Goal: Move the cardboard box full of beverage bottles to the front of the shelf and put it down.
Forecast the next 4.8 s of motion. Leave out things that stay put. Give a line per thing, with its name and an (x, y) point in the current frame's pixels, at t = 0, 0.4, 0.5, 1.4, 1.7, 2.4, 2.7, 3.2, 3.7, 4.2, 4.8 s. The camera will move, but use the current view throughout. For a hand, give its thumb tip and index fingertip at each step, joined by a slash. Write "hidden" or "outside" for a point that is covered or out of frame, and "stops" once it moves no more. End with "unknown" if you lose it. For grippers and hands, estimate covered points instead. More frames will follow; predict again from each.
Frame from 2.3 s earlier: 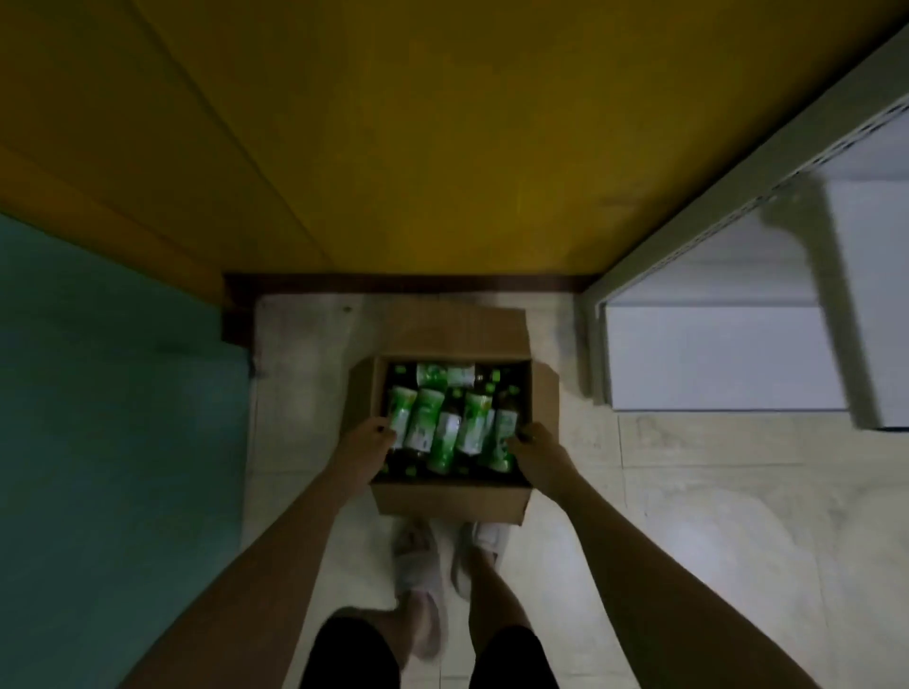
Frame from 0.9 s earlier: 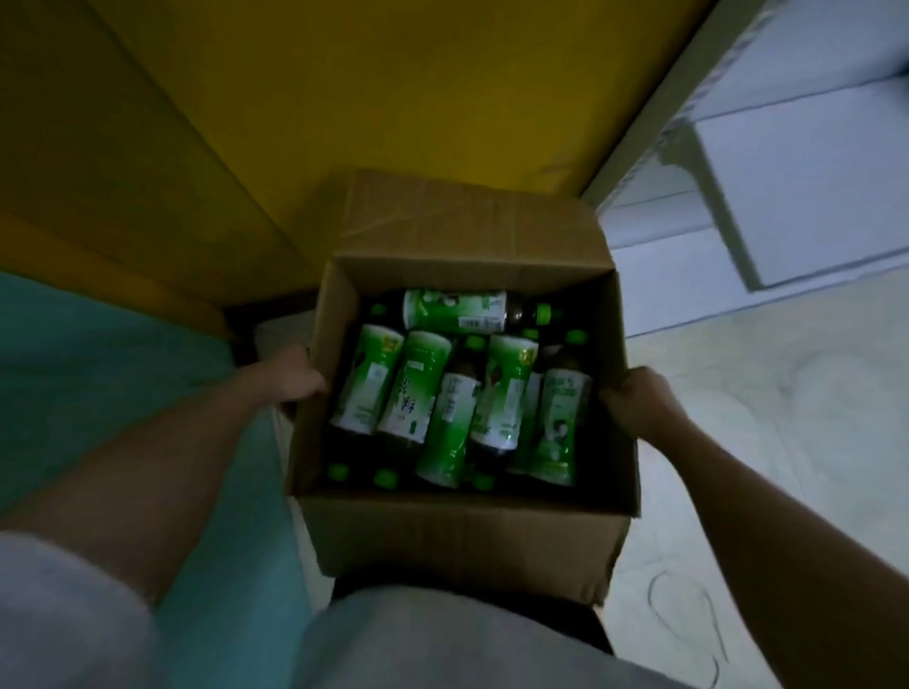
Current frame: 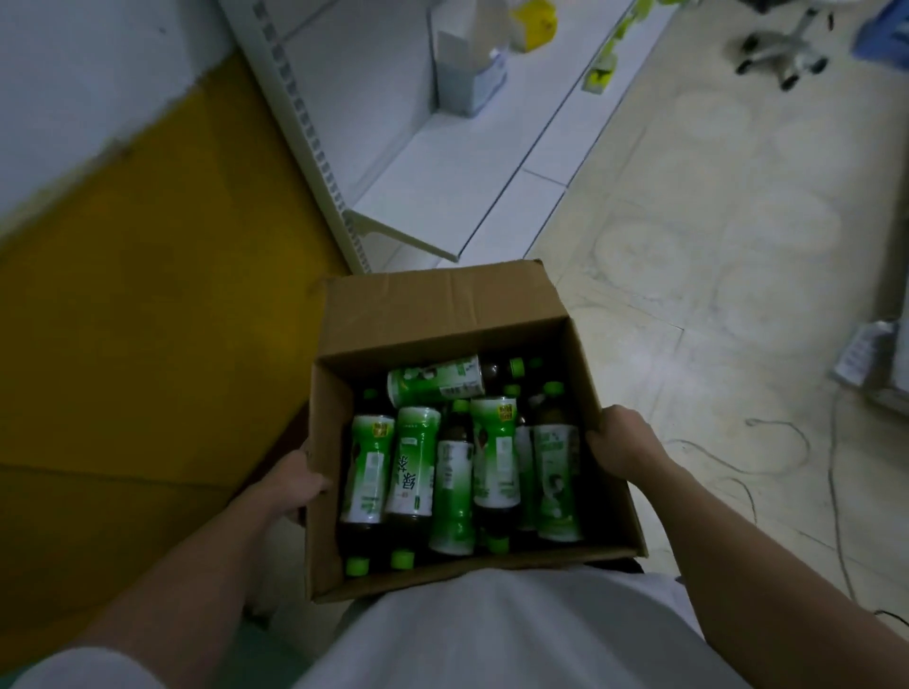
open cardboard box: (462, 440) (618, 333) (657, 306) (801, 112) (834, 61) outside outside outside outside outside outside
left hand: (328, 485)/(328, 481) (484, 356)/(485, 358) (523, 324)/(520, 329) (690, 105)/(682, 113) (729, 64)/(721, 72) outside outside outside outside outside outside
right hand: (595, 432)/(600, 437) (755, 352)/(756, 361) (799, 332)/(800, 341) outside outside outside outside outside outside outside outside

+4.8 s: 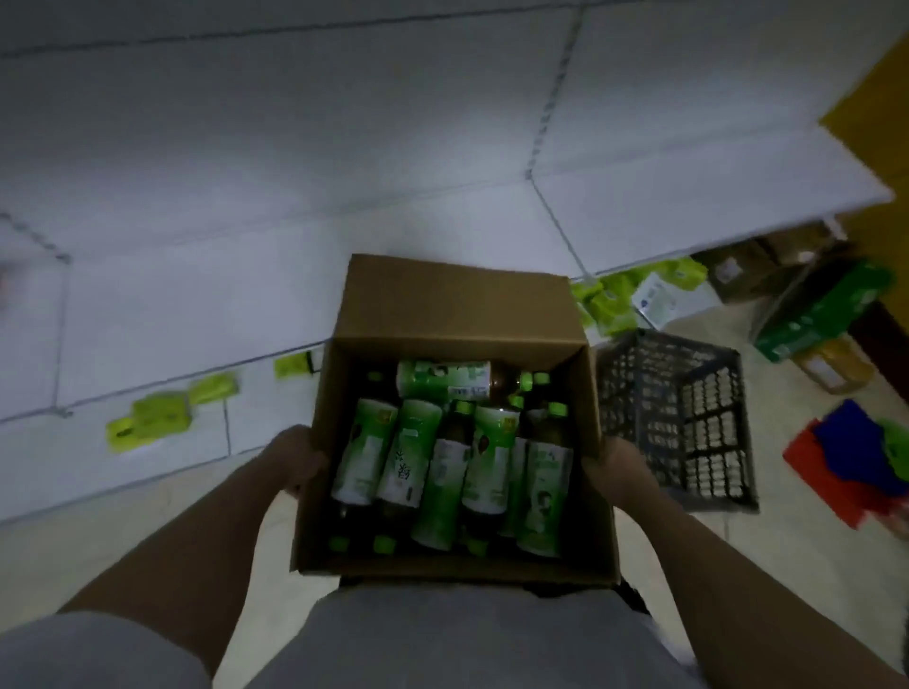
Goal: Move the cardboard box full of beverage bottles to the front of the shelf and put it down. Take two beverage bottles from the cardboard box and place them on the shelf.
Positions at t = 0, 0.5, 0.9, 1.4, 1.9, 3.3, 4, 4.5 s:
open cardboard box: (459, 433) (498, 488) (474, 491) (457, 466) (445, 450) (446, 457) stops
green tea bottle: (403, 469) (403, 469) (403, 469) (403, 469) (403, 469) (403, 469) (433, 477) (437, 479)
green tea bottle: (487, 476) (487, 476) (487, 476) (487, 476) (487, 476) (487, 476) (454, 480) (464, 489)
left hand: (320, 464)/(318, 466) (399, 557)/(396, 562) (375, 529)/(368, 528) unknown
right hand: (586, 460)/(588, 471) (614, 463)/(624, 476) (571, 462)/(580, 471) unknown

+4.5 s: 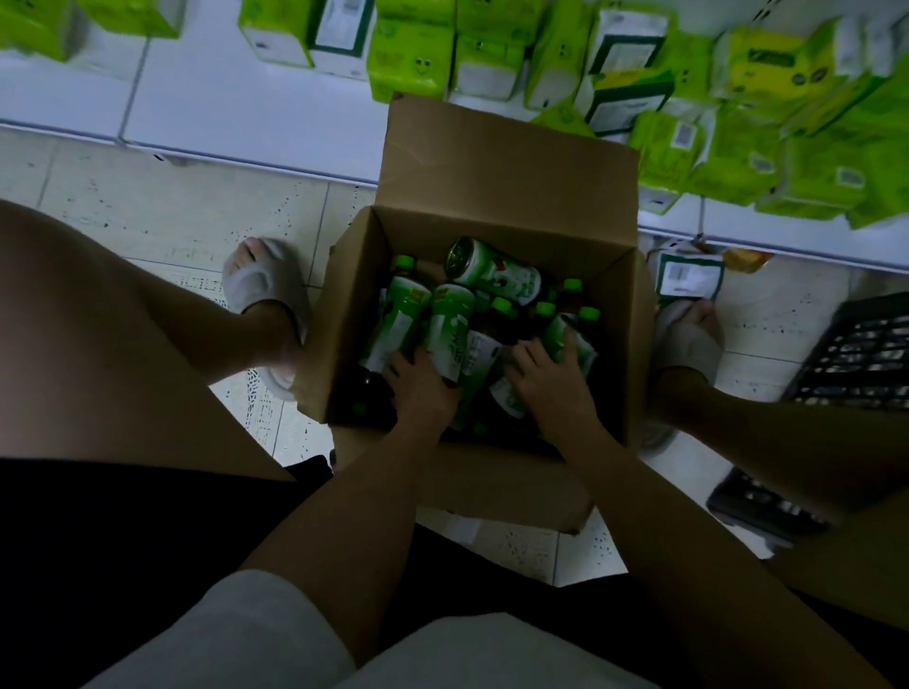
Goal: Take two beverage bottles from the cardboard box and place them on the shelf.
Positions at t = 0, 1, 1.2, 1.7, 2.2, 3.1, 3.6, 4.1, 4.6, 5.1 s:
green tea bottle: (445, 344) (419, 349) (417, 321) outside hidden hidden hidden hidden hidden hidden
green tea bottle: (523, 375) (537, 338) (537, 319) outside hidden hidden hidden hidden hidden hidden
left hand: (463, 385)/(420, 349) (468, 340)/(415, 293) (473, 305)/(401, 253) unknown
right hand: (535, 396)/(510, 354) (513, 359)/(543, 320) (507, 328)/(545, 292) outside unknown

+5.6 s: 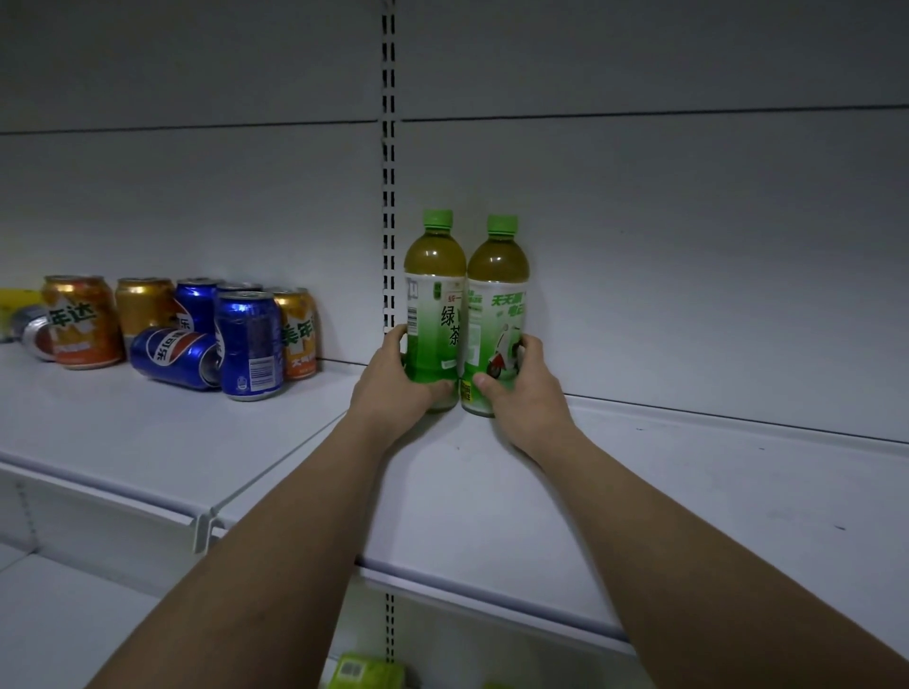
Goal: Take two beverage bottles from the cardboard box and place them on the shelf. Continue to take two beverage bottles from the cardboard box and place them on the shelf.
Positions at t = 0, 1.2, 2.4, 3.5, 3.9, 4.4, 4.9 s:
green tea bottle: outside outside outside hidden hidden hidden (860, 470)
left hand: (460, 384)/(413, 322) outside outside unknown
right hand: (476, 373)/(504, 340) outside outside unknown

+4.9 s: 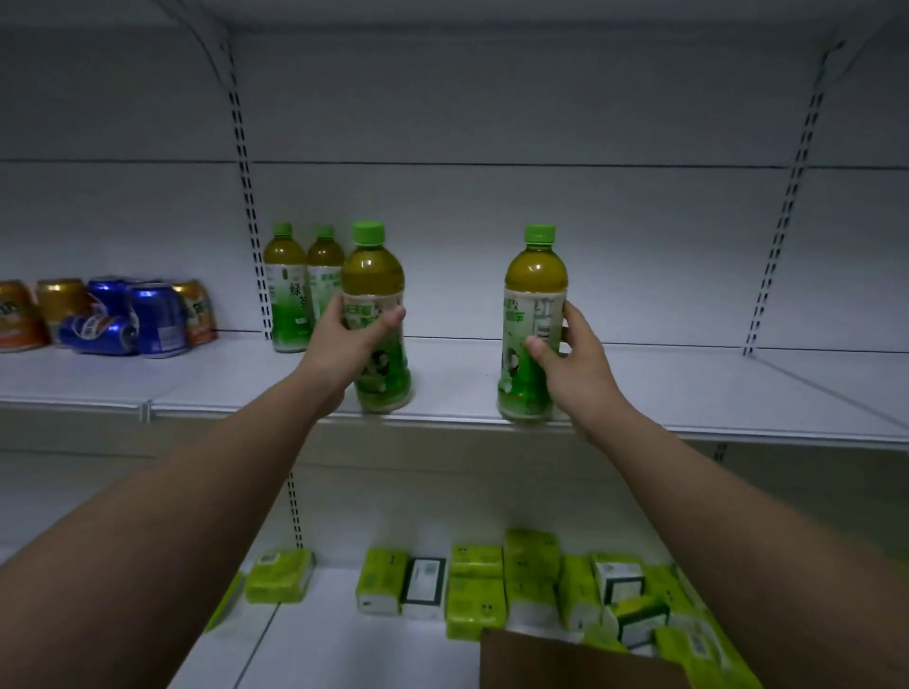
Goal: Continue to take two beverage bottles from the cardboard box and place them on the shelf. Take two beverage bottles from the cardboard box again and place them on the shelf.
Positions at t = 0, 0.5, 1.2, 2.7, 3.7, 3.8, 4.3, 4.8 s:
green tea bottle: (375, 318) (386, 312) (370, 303) (365, 287) (373, 300) stops
green tea bottle: (533, 324) (510, 315) (451, 306) (403, 287) (413, 299) stops
left hand: (398, 303)/(380, 288) (407, 307)/(390, 296) (399, 344)/(362, 326) (377, 340)/(354, 323) (554, 465)/(535, 461) (566, 543)/(551, 538) outside outside
right hand: (531, 335)/(546, 297) (514, 327)/(526, 294) (450, 342)/(471, 304) (401, 338)/(424, 314) (584, 462)/(585, 465) (606, 531)/(605, 535) outside outside

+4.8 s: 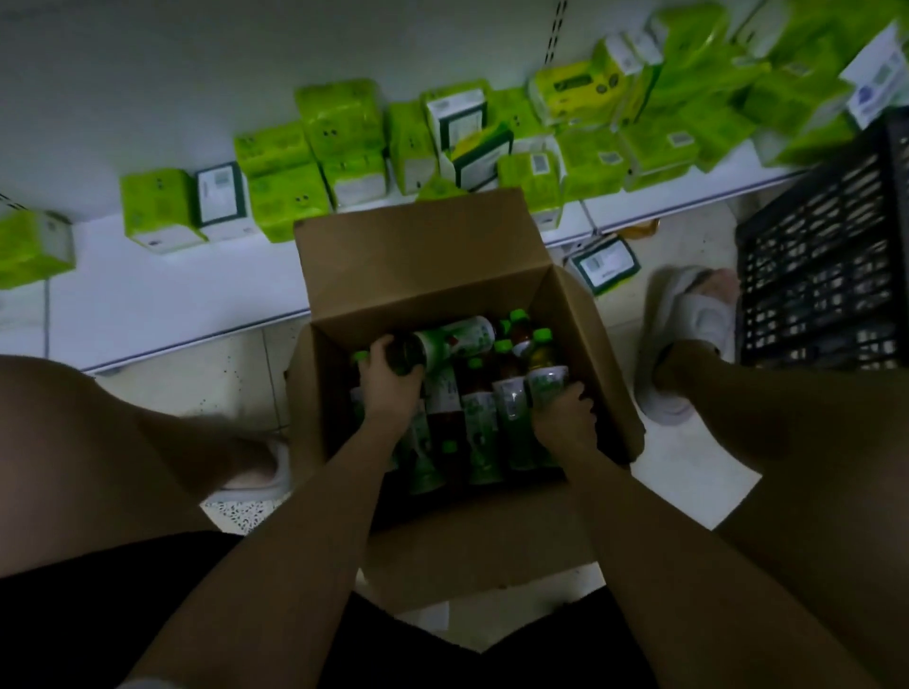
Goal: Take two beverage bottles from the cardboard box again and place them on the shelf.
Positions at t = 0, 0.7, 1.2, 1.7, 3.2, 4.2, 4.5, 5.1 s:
green tea bottle: (442, 344) (461, 353) (456, 409) (462, 410) hidden hidden hidden hidden
green tea bottle: (548, 391) (552, 384) (528, 406) (530, 405) hidden hidden hidden hidden
left hand: (419, 363)/(393, 338) (462, 386)/(426, 352) (472, 465)/(451, 445) (478, 463)/(456, 424) unknown
right hand: (533, 406)/(573, 388) (534, 425)/(572, 399) (493, 425)/(538, 410) (497, 409)/(527, 411) unknown

